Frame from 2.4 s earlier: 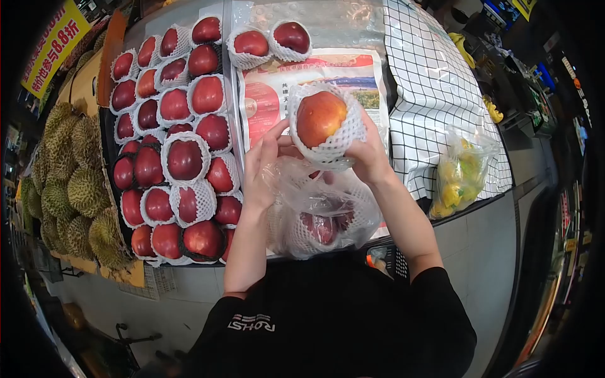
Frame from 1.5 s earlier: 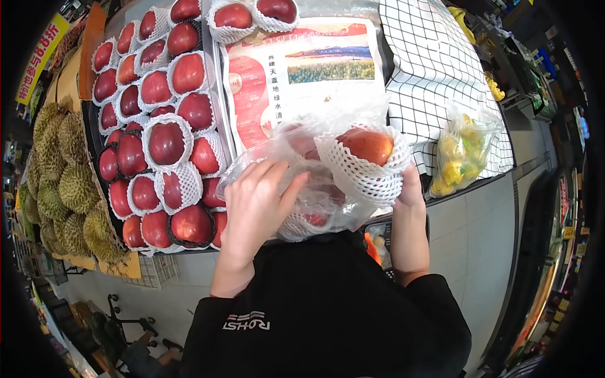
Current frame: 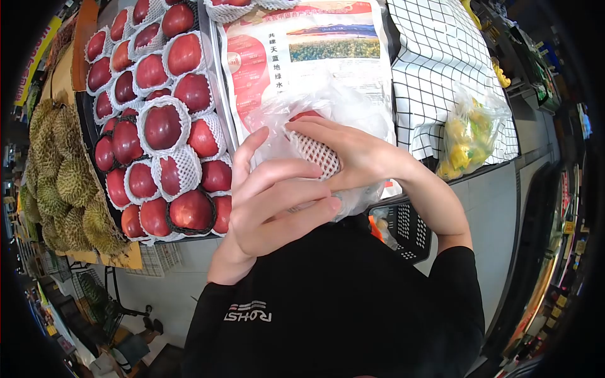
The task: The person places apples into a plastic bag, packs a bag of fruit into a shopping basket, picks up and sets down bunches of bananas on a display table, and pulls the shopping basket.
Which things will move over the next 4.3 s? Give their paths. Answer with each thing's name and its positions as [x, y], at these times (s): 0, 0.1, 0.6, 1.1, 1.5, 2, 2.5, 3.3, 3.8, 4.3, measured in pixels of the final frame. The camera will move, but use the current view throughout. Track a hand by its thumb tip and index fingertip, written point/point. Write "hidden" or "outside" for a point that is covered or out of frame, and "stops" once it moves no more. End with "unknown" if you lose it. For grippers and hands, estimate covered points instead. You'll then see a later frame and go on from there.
clear plastic bag of apples: [345, 128] [343, 126] [322, 157] [327, 159] [322, 157] [319, 156] [314, 162] [310, 156] [337, 159] [323, 149]
orange-red apple in foam net: [314, 149] [320, 149] [314, 148] [321, 152] [301, 153] [292, 150] [287, 149] [283, 154] [327, 154] [309, 154]
left hand: [324, 203]/[335, 200] [328, 210]/[339, 208] [292, 151]/[252, 111] [306, 142]/[307, 123] [264, 142]/[269, 127] [269, 91]/[286, 82] [254, 121]/[259, 105] [235, 127]/[245, 114] [329, 129]/[332, 118] [250, 130]/[254, 115]
right hand: [322, 185]/[295, 126] [335, 179]/[305, 117] [319, 176]/[316, 116] [338, 177]/[338, 118] [336, 193]/[320, 135] [320, 208]/[299, 145] [336, 155]/[344, 106] [366, 148]/[376, 108] [397, 144]/[402, 120] [406, 126]/[427, 100]

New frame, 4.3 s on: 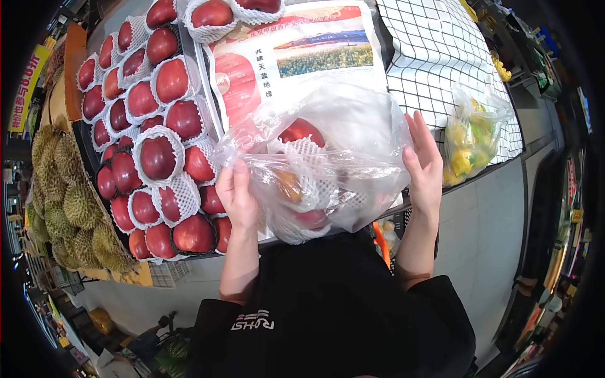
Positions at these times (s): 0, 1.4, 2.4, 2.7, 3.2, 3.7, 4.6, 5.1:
dark red apple in foam net: [259, 7] [259, 7] [256, 5] [261, 34] [277, 66] [288, 68] [272, 176] [372, 123]
left hand: [238, 162]/[242, 145] [214, 146]/[229, 124] [251, 16]/[241, 14] [256, 33]/[248, 37] [248, 62]/[278, 59] [293, 86]/[266, 61] [230, 179]/[270, 119] [289, 151]/[285, 106]
right hand: [399, 147]/[423, 113] [384, 104]/[377, 94] [268, 22]/[277, 10] [275, 50]/[290, 31] [280, 110]/[295, 44] [301, 64]/[300, 60] [289, 205]/[290, 107] [408, 135]/[376, 82]

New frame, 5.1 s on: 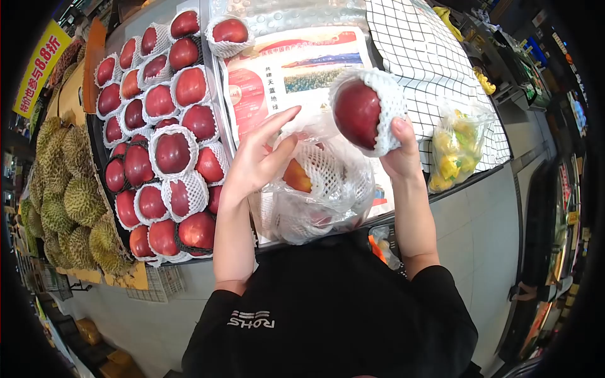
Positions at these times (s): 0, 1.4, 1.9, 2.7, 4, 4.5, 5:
clear plastic bag of apples: [314, 184] [329, 179] [327, 178] [321, 184] stops
dark red apple in foam net: [366, 112] [349, 131] [337, 130] [343, 128] [338, 142] stops
red apple in foam net: [229, 34] [229, 34] [229, 34] [229, 34] [248, 52] [248, 54] [265, 62]
left hand: [300, 141]/[297, 106] [318, 91]/[316, 94] [323, 98]/[322, 98] [325, 114]/[327, 107] [251, 55]/[241, 58] [224, 55]/[250, 59] [270, 74]/[245, 61]
right hand: [393, 119]/[368, 88] [341, 148]/[359, 109] [336, 145]/[350, 111] [336, 128]/[351, 111] [296, 78]/[302, 62] [249, 64]/[264, 38] [282, 50]/[278, 47]

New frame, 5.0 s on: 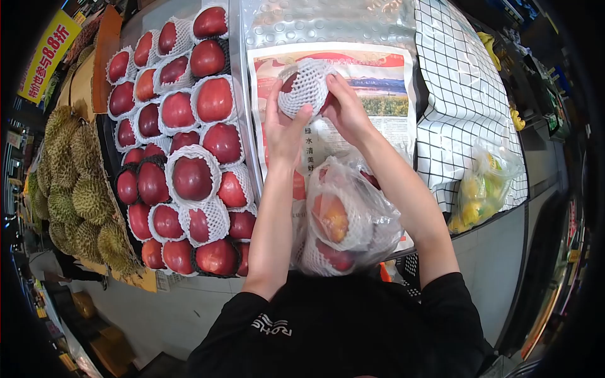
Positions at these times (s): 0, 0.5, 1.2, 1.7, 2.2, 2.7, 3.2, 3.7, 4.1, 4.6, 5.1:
clear plastic bag of apples: [348, 217] [348, 217] [348, 217] [348, 217] [354, 225] [351, 216] [343, 215] [342, 212] [340, 212] [341, 204] [361, 207]
orange-red apple in foam net: [337, 217] [337, 217] [337, 217] [337, 217] [345, 234] [342, 221] [331, 215] [330, 213] [326, 214] [328, 218] [352, 255]
dark red apple in foam net: [367, 180] [367, 180] [367, 180] [367, 180] hidden hidden hidden hidden hidden [389, 144] hidden
red apple in foam net: [306, 88] [322, 123] [424, 171] [429, 174] [417, 200] [409, 195] [402, 187] [405, 190] [396, 184] [405, 189] [465, 281]
left hand: [312, 107]/[281, 81] [314, 138]/[281, 103] [389, 176]/[342, 103] [383, 205]/[374, 181] [397, 217]/[402, 213] [371, 193]/[362, 147] [343, 175]/[344, 174] [335, 157]/[337, 142] [339, 160]/[330, 136] [329, 154]/[332, 153] [281, 220]/[299, 204]
right hand: [328, 77]/[320, 67] [337, 131]/[325, 86] [404, 151]/[385, 107] [416, 172]/[422, 135] [401, 204]/[379, 167] [394, 187]/[384, 161] [387, 159]/[372, 159] [400, 156]/[398, 136] [396, 156]/[395, 156] [416, 149]/[407, 148] [478, 173]/[472, 160]

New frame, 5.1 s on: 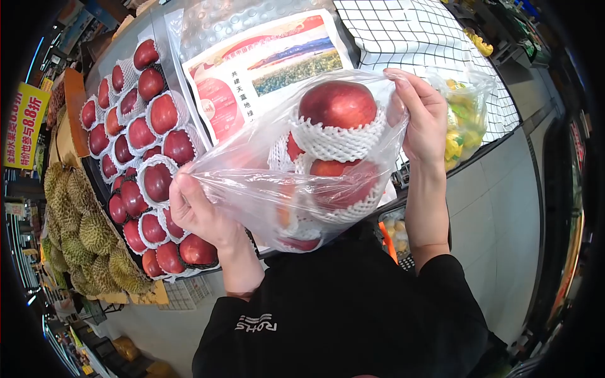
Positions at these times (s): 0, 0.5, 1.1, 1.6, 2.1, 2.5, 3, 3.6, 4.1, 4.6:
clear plastic bag of apples: [307, 165] [301, 176] [298, 184] [296, 207] [278, 204] [279, 197] [291, 195] [287, 186] [298, 192] [295, 193]
orange-red apple in foam net: [291, 210] [276, 197] [270, 204] [270, 233] [246, 228] [256, 209] hidden hidden hidden hidden
red apple in foam net: [340, 184] [324, 202] [317, 209] [310, 243] [292, 226] [306, 207] [312, 214] hidden hidden hidden
left hand: [179, 177]/[200, 164] [160, 190]/[183, 180] [161, 193]/[190, 195] [164, 221]/[196, 220] [167, 212]/[197, 208] [157, 203]/[185, 201] [164, 200]/[191, 195] [230, 161]/[232, 166] [270, 225]/[230, 156] [240, 185]/[265, 176]
right hand: [397, 80]/[384, 70] [397, 109]/[381, 119] [402, 98]/[366, 117] [425, 88]/[378, 128] [316, 85]/[296, 127] [333, 89]/[318, 134] [317, 225]/[309, 135] [261, 225]/[243, 181] [262, 207]/[266, 201] [260, 191]/[254, 182]

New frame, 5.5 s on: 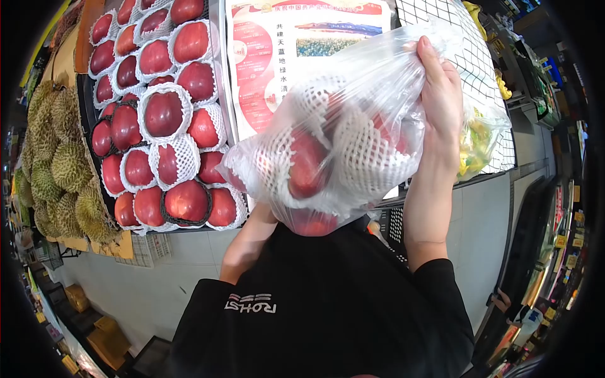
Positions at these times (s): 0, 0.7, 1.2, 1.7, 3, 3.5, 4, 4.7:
clear plastic bag of apples: [331, 146] [317, 139] [297, 137] [296, 135] [292, 131] stops
left hand: [290, 144]/[310, 139] [292, 176]/[307, 173] [289, 186]/[301, 183] [295, 187]/[305, 182] [269, 175]/[264, 167] [273, 126]/[265, 100] [268, 141]/[260, 119] [276, 152]/[271, 134]
right hand: [426, 41]/[405, 46] [300, 18]/[307, 36] [262, 23]/[275, 39] [267, 23]/[284, 34] [306, 78]/[308, 58] [311, 67]/[310, 56] [350, 116]/[342, 91] [332, 154]/[352, 118]

